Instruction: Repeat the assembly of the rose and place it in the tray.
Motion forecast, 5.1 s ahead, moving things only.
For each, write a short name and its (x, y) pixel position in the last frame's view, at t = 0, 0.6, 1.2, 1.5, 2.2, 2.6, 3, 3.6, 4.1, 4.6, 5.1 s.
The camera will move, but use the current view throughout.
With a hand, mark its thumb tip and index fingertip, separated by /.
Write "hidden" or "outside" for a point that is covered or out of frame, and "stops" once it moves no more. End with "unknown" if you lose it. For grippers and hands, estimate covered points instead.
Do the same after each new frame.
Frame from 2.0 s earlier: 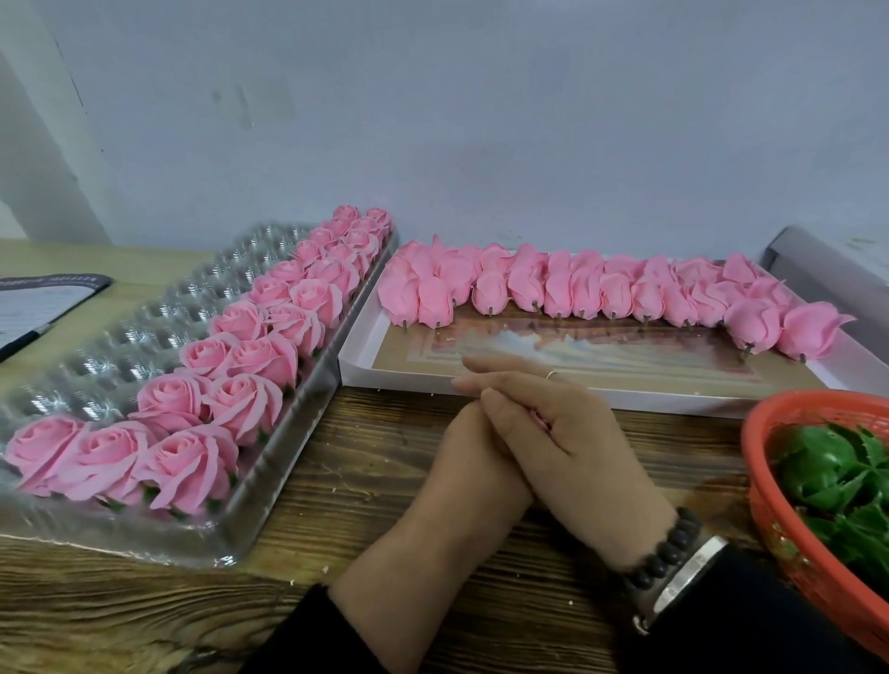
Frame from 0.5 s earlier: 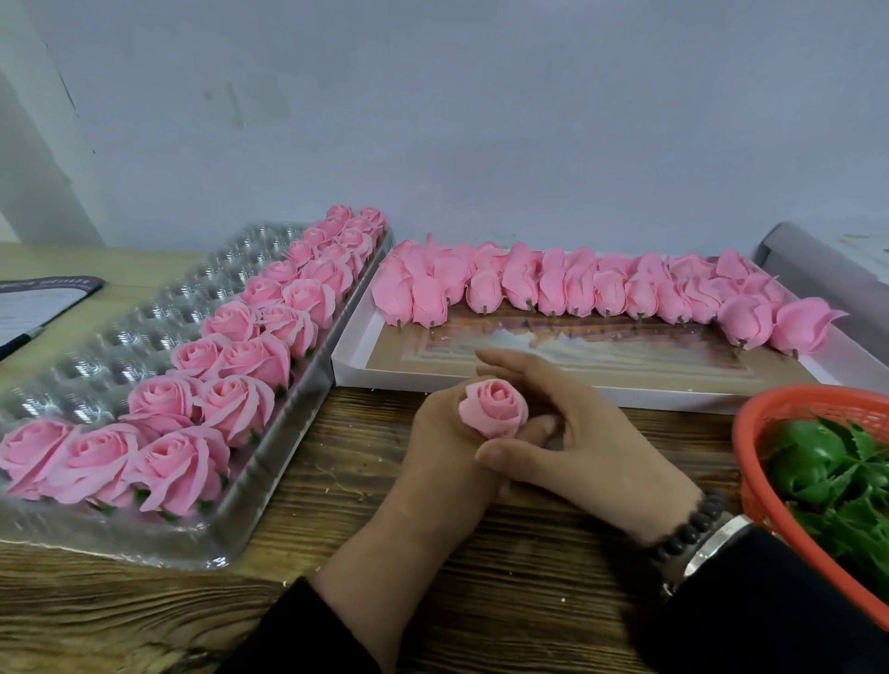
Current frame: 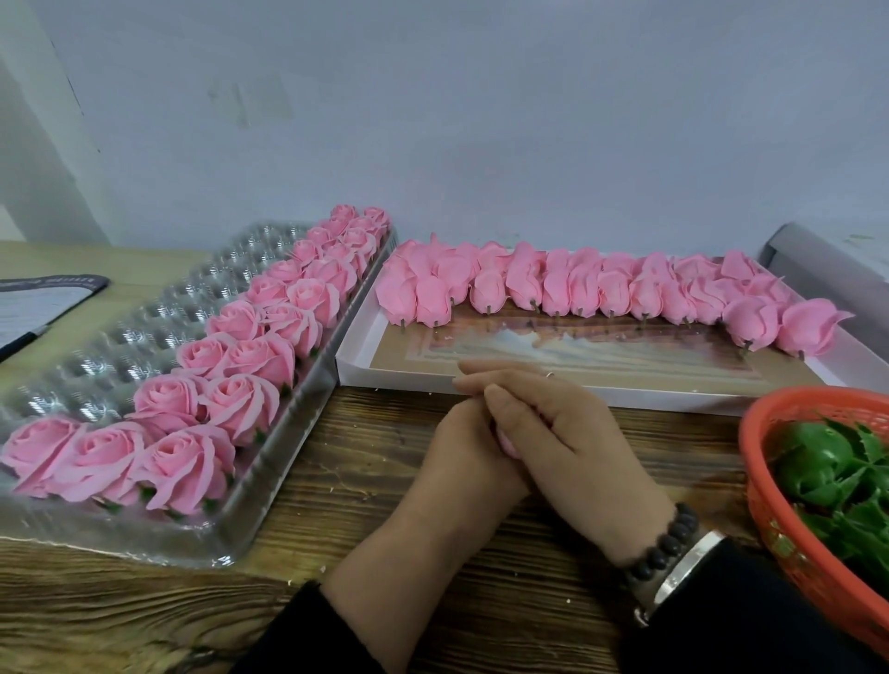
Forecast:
pink rose with green calyx: (507, 439) (518, 414) (523, 420) (525, 423) (497, 408) (478, 402) (484, 418) (488, 422) (500, 420) (509, 405) (518, 400)
left hand: (555, 430)/(563, 411) (560, 434)/(576, 434) (561, 440)/(582, 413) (544, 432)/(556, 425) (542, 420)/(547, 418) (522, 414)/(525, 402) (525, 433)/(532, 409) (516, 434)/(524, 417) (521, 450)/(525, 403) (530, 436)/(517, 358) (522, 416)/(524, 383)
right hand: (488, 394)/(442, 383) (459, 443)/(451, 380) (473, 403)/(433, 389) (472, 432)/(451, 363) (459, 436)/(464, 367) (469, 424)/(459, 355) (466, 435)/(449, 398) (471, 439)/(458, 419) (487, 439)/(474, 422) (509, 423)/(497, 402) (502, 410)/(505, 390)

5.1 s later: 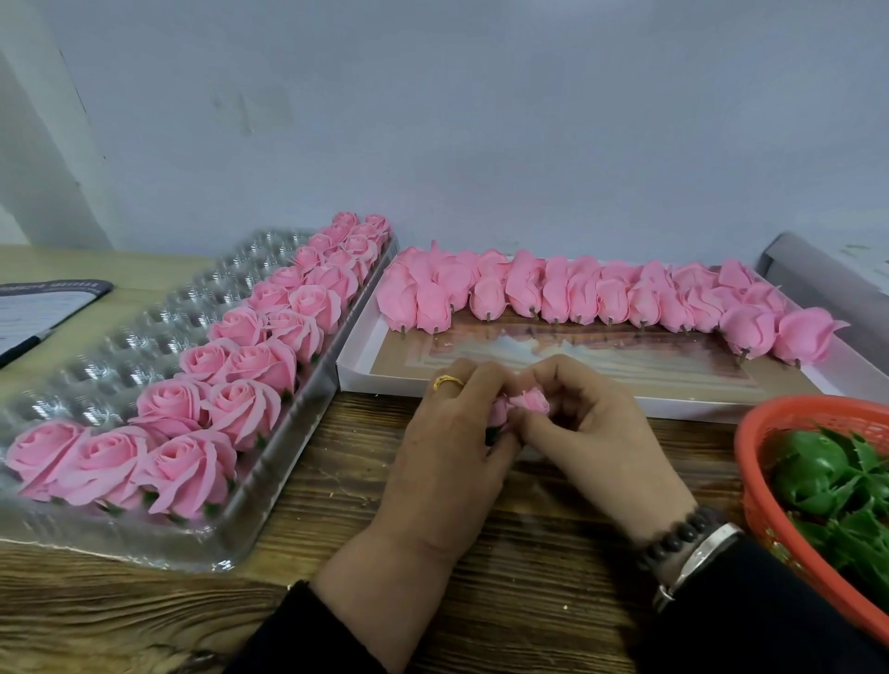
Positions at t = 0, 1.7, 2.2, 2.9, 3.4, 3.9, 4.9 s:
pink rose with green calyx: (517, 407) (389, 326) (238, 357) (106, 383) (117, 399) stops
left hand: (521, 423)/(522, 390) (426, 332)/(387, 315) unknown
right hand: (500, 416)/(504, 397) (529, 377)/(501, 396) (512, 397)/(498, 399) (511, 401)/(497, 399) (510, 405)/(497, 400) (510, 407)/(498, 403) (519, 392)/(507, 398)

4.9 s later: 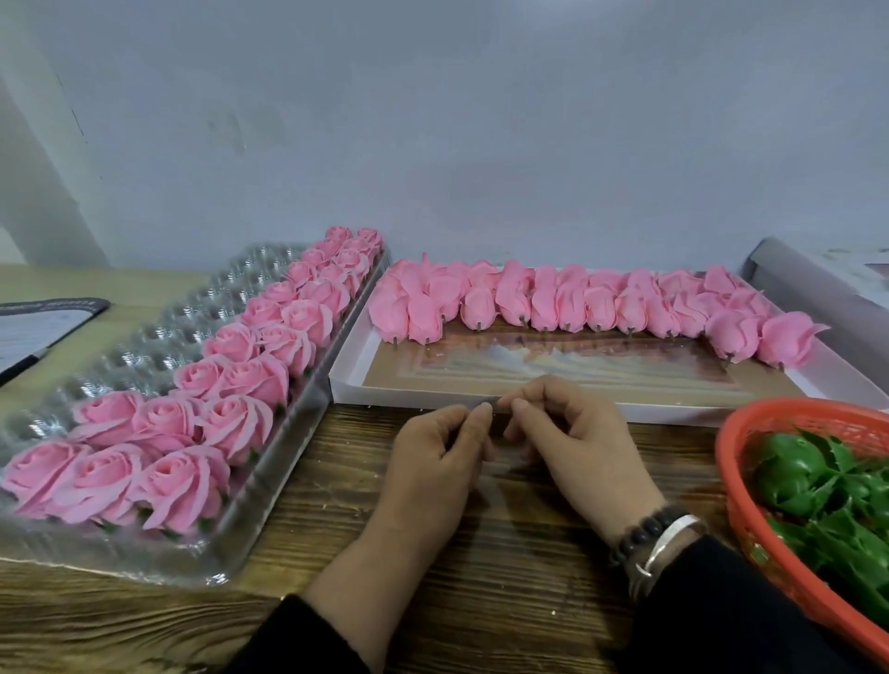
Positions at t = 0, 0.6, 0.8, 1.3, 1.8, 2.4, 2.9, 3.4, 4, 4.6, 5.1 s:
pink rose head: (425, 318) (425, 318) (422, 317) (424, 320) (481, 381) (466, 415) (455, 408) (468, 418) (454, 410) (431, 412) (487, 441)
left hand: (487, 403)/(491, 457) (427, 377)/(452, 435) (429, 376)/(454, 433) (433, 377)/(455, 432) (431, 380)/(472, 402) (505, 421)/(530, 425) (493, 405)/(507, 402) (512, 442)/(519, 409) (507, 428)/(517, 413) (482, 408)/(463, 414) (521, 474)/(487, 343)
right hand: (506, 401)/(494, 408) (433, 338)/(421, 334) (421, 353)/(407, 328) (426, 330)/(422, 326) (483, 410)/(469, 404) (487, 454)/(490, 451) (503, 452)/(507, 443) (519, 426)/(492, 397) (454, 459)/(462, 407) (482, 414)/(481, 404) (475, 449)/(471, 435)

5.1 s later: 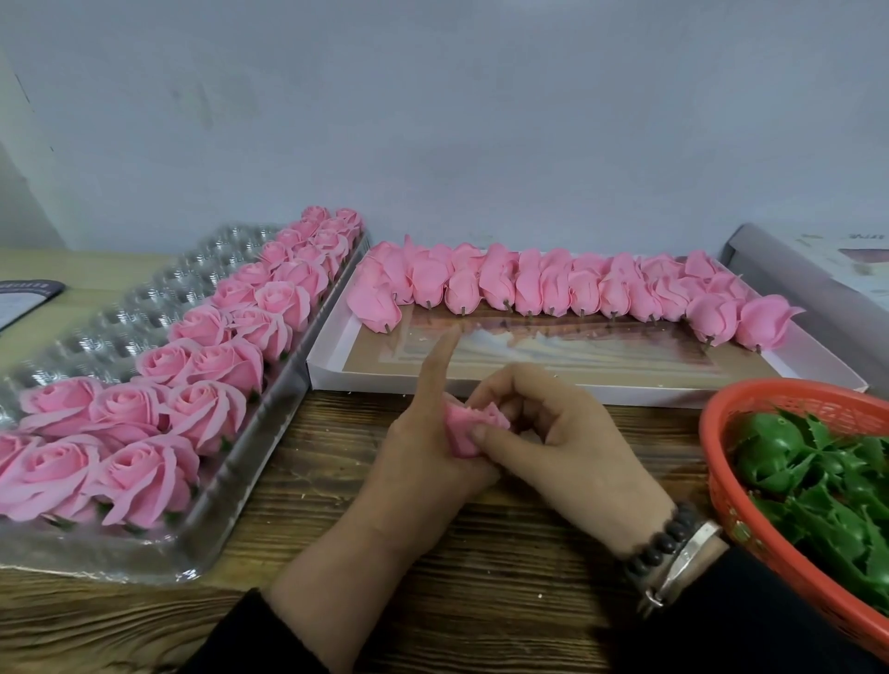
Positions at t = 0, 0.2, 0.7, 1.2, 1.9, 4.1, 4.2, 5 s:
pink rose head: (474, 425) (471, 421) (415, 393) (424, 397) (425, 394) (467, 431) stops
left hand: (508, 458)/(474, 324) (512, 449)/(490, 411) (496, 389)/(504, 389) (487, 383)/(502, 393) (481, 393)/(488, 398) unknown
right hand: (462, 434)/(458, 419) (464, 423)/(466, 408) (487, 406)/(486, 360) (430, 447)/(434, 432) (445, 437)/(439, 408) (465, 427)/(479, 417) (463, 428)/(476, 417) (491, 414)/(485, 403)

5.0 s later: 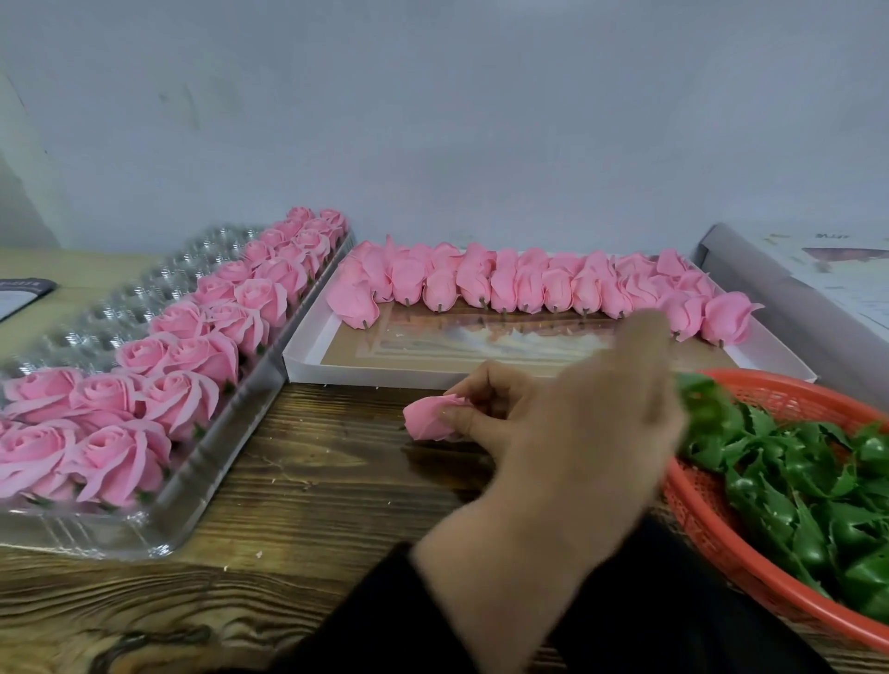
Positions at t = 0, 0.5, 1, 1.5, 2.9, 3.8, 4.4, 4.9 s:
pink rose head: (435, 418) (447, 404) (441, 393) (453, 386) (444, 390) (428, 412) (383, 387) (375, 392)
green plastic calyx: hidden (379, 384) (398, 397) (413, 392) (406, 389) hidden hidden (416, 420)
right hand: (456, 404)/(450, 394) (445, 398)/(454, 394) (445, 401)/(454, 389) (453, 387)/(465, 385) (438, 393)/(448, 390) (416, 413)/(414, 409) (427, 387)/(424, 347) (388, 439)/(398, 394)

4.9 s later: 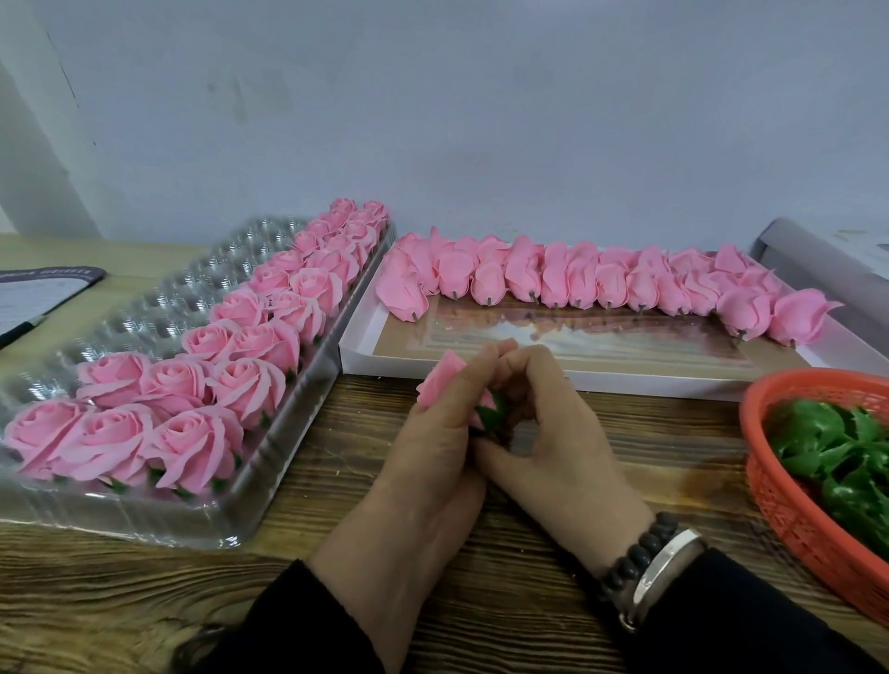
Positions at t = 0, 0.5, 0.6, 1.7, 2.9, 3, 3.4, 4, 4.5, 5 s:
pink rose head: (447, 384) (445, 378) (442, 378) (441, 370) (488, 412) (489, 414) (526, 427) (527, 420) (502, 400) (526, 424)
left hand: (501, 350)/(522, 346) (503, 359)/(524, 363) (506, 358)/(520, 365) (510, 374)/(520, 383) (515, 430)/(515, 411) (511, 430)/(518, 430) (564, 452)/(561, 440) (557, 434)/(579, 433) (545, 412)/(551, 419) (538, 416)/(569, 423)
right hand: (458, 434)/(477, 386) (450, 431)/(462, 387) (454, 431)/(485, 384) (475, 412)/(469, 389) (468, 416)/(465, 413) (465, 417)/(463, 414) (553, 343)/(508, 335) (457, 430)/(448, 397) (475, 430)/(478, 326) (479, 391)/(448, 372)

